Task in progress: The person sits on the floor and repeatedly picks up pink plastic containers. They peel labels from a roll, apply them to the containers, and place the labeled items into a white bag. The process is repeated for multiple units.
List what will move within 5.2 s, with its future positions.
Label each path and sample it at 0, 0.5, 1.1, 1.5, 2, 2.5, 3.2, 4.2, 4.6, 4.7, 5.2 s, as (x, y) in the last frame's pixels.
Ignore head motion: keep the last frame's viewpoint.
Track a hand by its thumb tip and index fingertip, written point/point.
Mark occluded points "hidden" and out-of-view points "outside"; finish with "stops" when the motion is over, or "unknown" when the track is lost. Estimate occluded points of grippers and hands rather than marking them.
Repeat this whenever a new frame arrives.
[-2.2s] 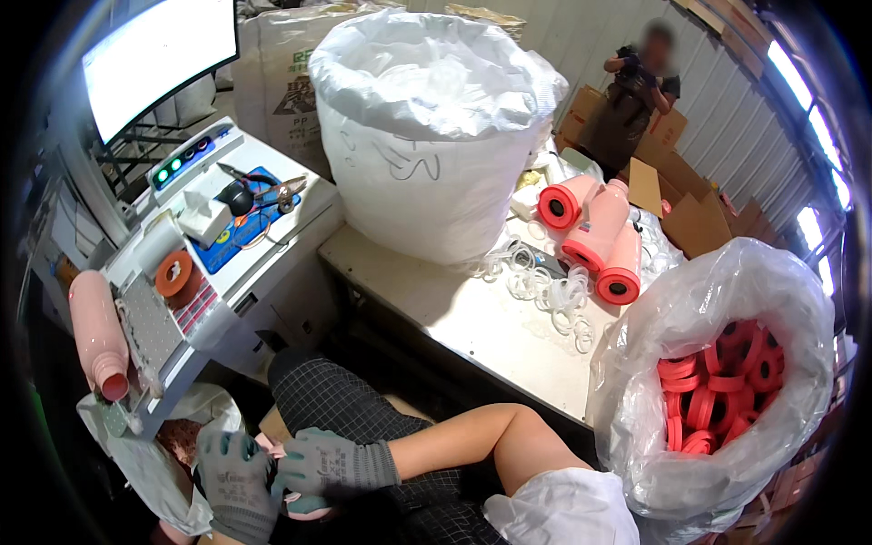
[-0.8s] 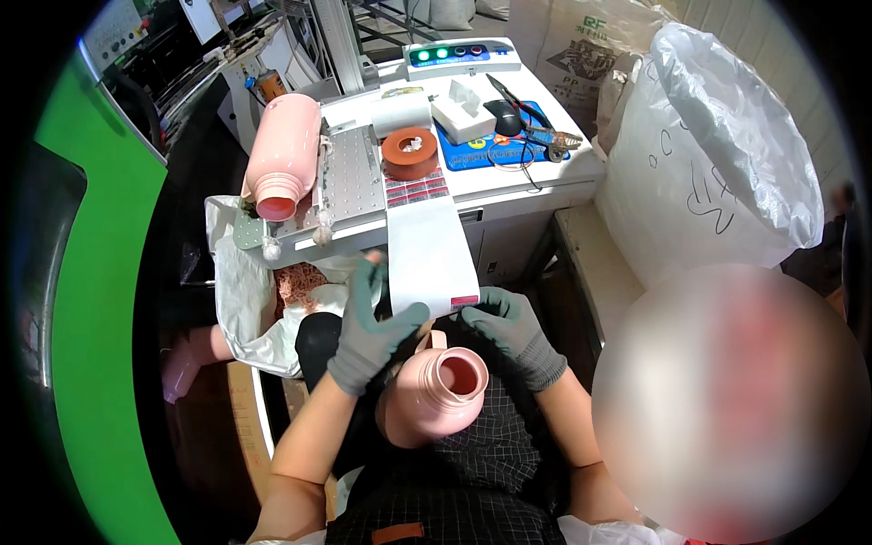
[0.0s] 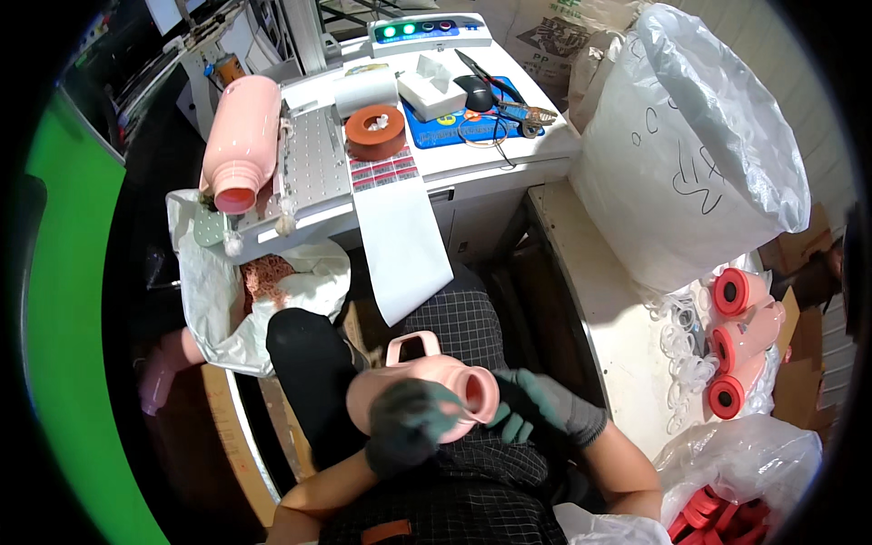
pink plastic container: (416, 391) (402, 367) (364, 391) (451, 266) (236, 151) (239, 133) (245, 138) stops
pink plastic container: (241, 139) (241, 139) (241, 139) (239, 139) (296, 434) (304, 435) (367, 383) (373, 320) (399, 354) (411, 362) (414, 374)
red round base cap: hidden hidden hidden hidden hidden hidden hidden (509, 351) (533, 330) (500, 342) (508, 374)
small red and grey label: (391, 338) (347, 386) (325, 388) (426, 205) hidden hidden hidden hidden hidden hidden hidden
left hand: (456, 422)/(457, 413) (342, 406)/(345, 396) (304, 401)/(290, 396) (260, 253)/(249, 225) (333, 443)/(322, 433) (321, 424)/(300, 382) (312, 340)/(314, 299) (307, 331)/(301, 311) (318, 358)/(325, 354) (330, 359)/(333, 355) (337, 370)/(332, 351)
right hand: (511, 369)/(485, 388) (485, 427)/(479, 380) (441, 449)/(451, 383) (527, 383)/(566, 285) (312, 214)/(275, 152) (245, 200)/(232, 170) (723, 514)/(728, 514) (527, 358)/(541, 340) (525, 353)/(537, 320) (500, 373)/(518, 329) (507, 411)/(534, 365)

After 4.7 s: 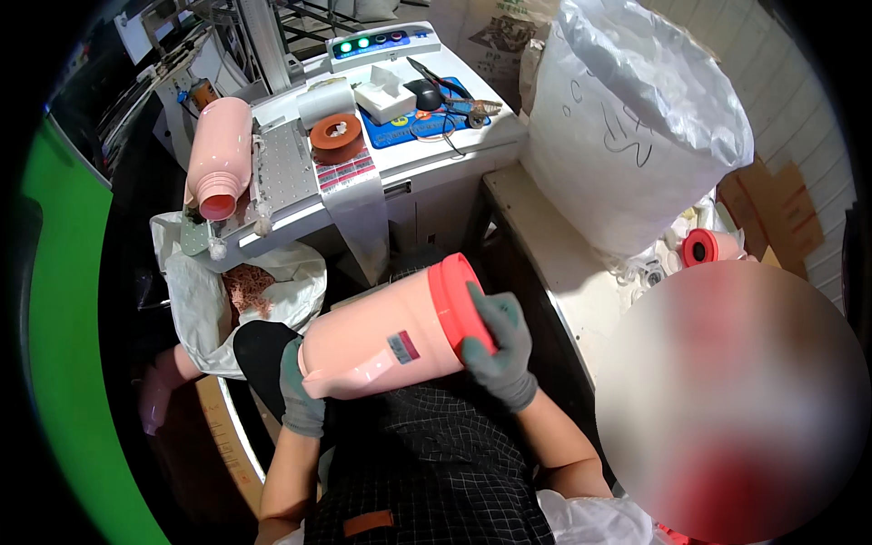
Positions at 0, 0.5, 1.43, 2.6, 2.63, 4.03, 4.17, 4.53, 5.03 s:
pink plastic container: (384, 338) (388, 349) (439, 381) hidden hidden hidden hidden hidden hidden
red round base cap: (462, 308) (470, 333) (490, 330) hidden hidden hidden hidden hidden hidden
long strip of labels: (357, 207) (357, 207) (357, 207) (377, 201) (377, 200) (348, 206) stops
left hand: (313, 351)/(316, 347) (321, 362)/(314, 345) (378, 436)/(343, 376) (376, 232)/(369, 229) (379, 232)/(375, 232) (376, 281)/(341, 268) (333, 288)/(297, 265) (191, 370)/(179, 377) (199, 376)/(198, 385)
right hand: (466, 338)/(477, 293) (476, 371)/(493, 322) (507, 340)/(482, 340) (352, 161)/(369, 116) (347, 154)/(364, 107) (376, 308)/(371, 288) (382, 266)/(389, 244) (379, 320)/(381, 309) (387, 344)/(391, 333)

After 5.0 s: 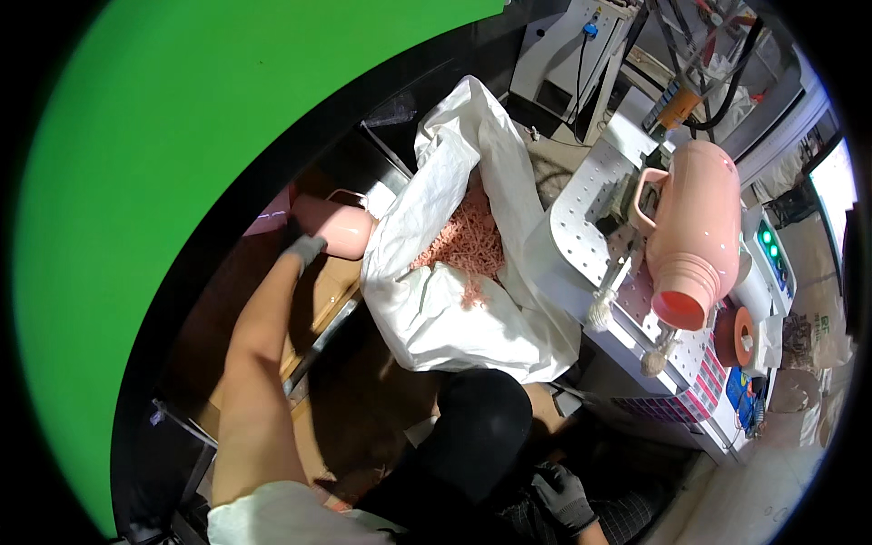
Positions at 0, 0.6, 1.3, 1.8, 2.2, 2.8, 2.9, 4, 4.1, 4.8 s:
pink plastic container: (334, 226) (338, 260) (587, 509) outside (579, 544) outside outside outside outside outside
left hand: (331, 242)/(318, 240) (335, 256)/(321, 251) (523, 518)/(526, 538) (527, 510)/(575, 505) outside outside/(562, 515) outside/(553, 525) outside/(504, 507) outside/(494, 516) outside
right hand: (533, 480)/(540, 467) (534, 482)/(540, 470) outside/(614, 512) outside outside outside outside (632, 524)/(641, 515) (611, 531)/(630, 520) (610, 530)/(646, 525)

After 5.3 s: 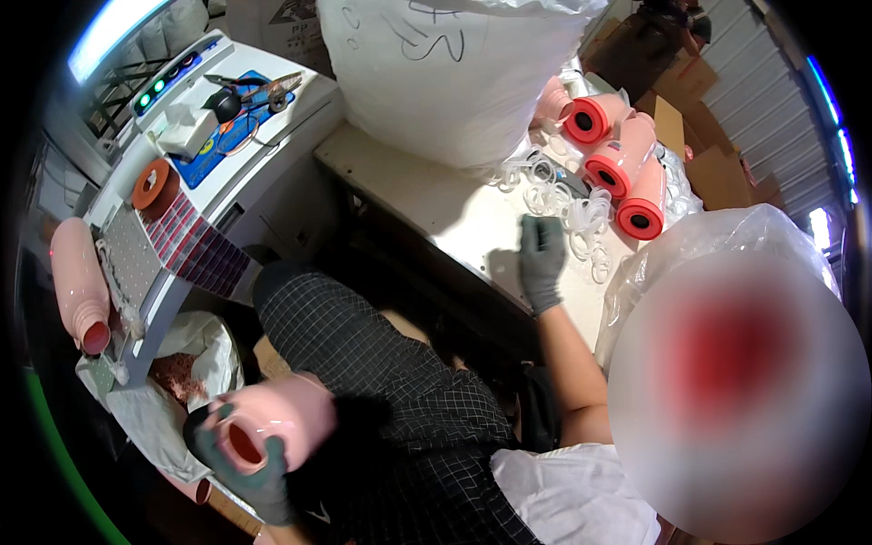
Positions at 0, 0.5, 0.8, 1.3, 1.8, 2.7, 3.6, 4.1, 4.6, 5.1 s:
pink plastic container: (277, 422) (267, 410) (252, 422) (249, 420) (247, 418) (285, 403) (335, 282) (323, 295) (324, 295) (163, 220)
small red and grey label: hidden hidden hidden hidden hidden hidden hidden (262, 288) (295, 277) (115, 198)
translucent sealing ring: hidden hidden (305, 351) (267, 406) hidden hidden hidden hidden hidden hidden
left hand: (271, 437)/(215, 411) (320, 406)/(255, 378) (326, 411)/(281, 395) (301, 431)/(287, 427) (274, 434)/(259, 423) (274, 392)/(242, 374) (185, 264)/(175, 261) (254, 300)/(253, 299) (255, 323)/(241, 340) (117, 342)/(109, 332)
right hand: (522, 224)/(527, 227) (555, 189)/(553, 176) (296, 315)/(283, 317) (305, 443)/(277, 422) (302, 447)/(285, 427) (349, 402)/(354, 374) (394, 358)/(426, 274) (387, 367)/(404, 286) (387, 366)/(407, 281) (245, 297)/(232, 186)

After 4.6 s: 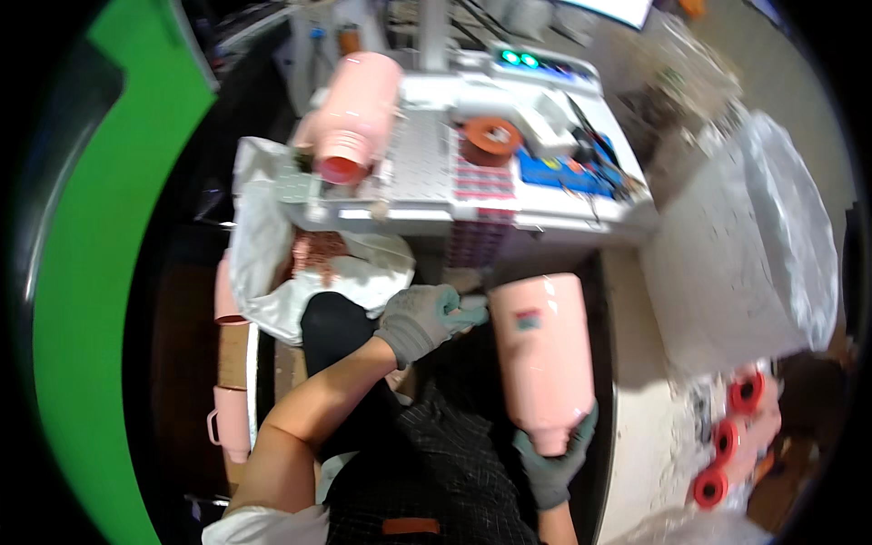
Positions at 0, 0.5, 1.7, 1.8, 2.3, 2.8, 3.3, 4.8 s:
pink plastic container: (356, 114) (356, 118) (391, 420) (394, 407) (399, 377) (396, 327) (430, 350) (749, 447)
pink plastic container: (542, 357) (532, 199) (357, 111) stops
red round base cap: hidden hidden hidden hidden hidden (674, 489) (552, 380) (698, 464)
small red and grey label: hidden hidden hidden hidden (402, 431) (395, 335) (439, 340) hidden
small red and grey label: (526, 319) (507, 126) hidden hidden hidden hidden hidden hidden
left hand: (473, 317)/(444, 311) (350, 192)/(353, 178) (353, 389)/(375, 332) (378, 370)/(399, 322) (356, 295)/(375, 289) (328, 295)/(338, 281) (342, 346)/(350, 329) (425, 387)/(413, 329)
right hand: (517, 436)/(590, 400) (528, 317)/(615, 257) (493, 357)/(517, 324) (606, 420)/(642, 408) outside (669, 509)/(683, 510) (555, 378)/(565, 364) (690, 451)/(713, 444)

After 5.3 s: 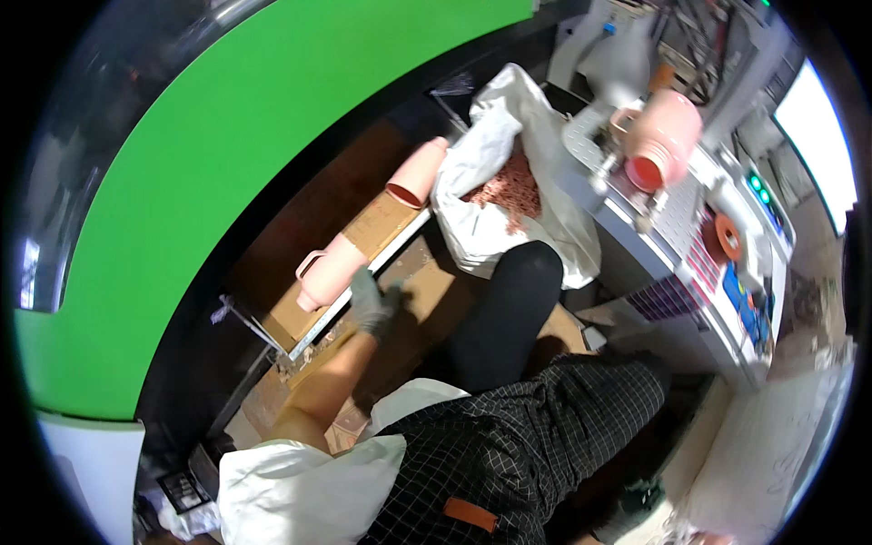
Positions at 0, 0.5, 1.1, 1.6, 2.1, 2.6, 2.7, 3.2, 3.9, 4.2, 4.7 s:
pink plastic container: (331, 271) (342, 261) (395, 235) (580, 349) (609, 404) (579, 369) (587, 379) (572, 415) (573, 383) (580, 390) (613, 384)
translucent sealing ring: hidden hidden hidden hidden hidden hidden hidden hidden (671, 524) (659, 501) hidden
left hand: (394, 282)/(371, 266) (321, 279)/(306, 270) (390, 304)/(380, 294) (515, 305)/(523, 320) (588, 431)/(639, 393) (592, 443)/(638, 406) (591, 437)/(635, 390) (542, 446)/(582, 413) (575, 375)/(607, 330) (575, 389)/(616, 336) (572, 419)/(589, 409)
right hand: (669, 469)/(677, 454) (649, 412)/(644, 397) (590, 381)/(587, 367) (563, 382)/(608, 358) (618, 441)/(619, 440) (582, 437)/(596, 422) (582, 430)/(597, 421) (607, 318)/(618, 294) (668, 515)/(667, 522) (672, 497)/(670, 495) (602, 422)/(622, 405)

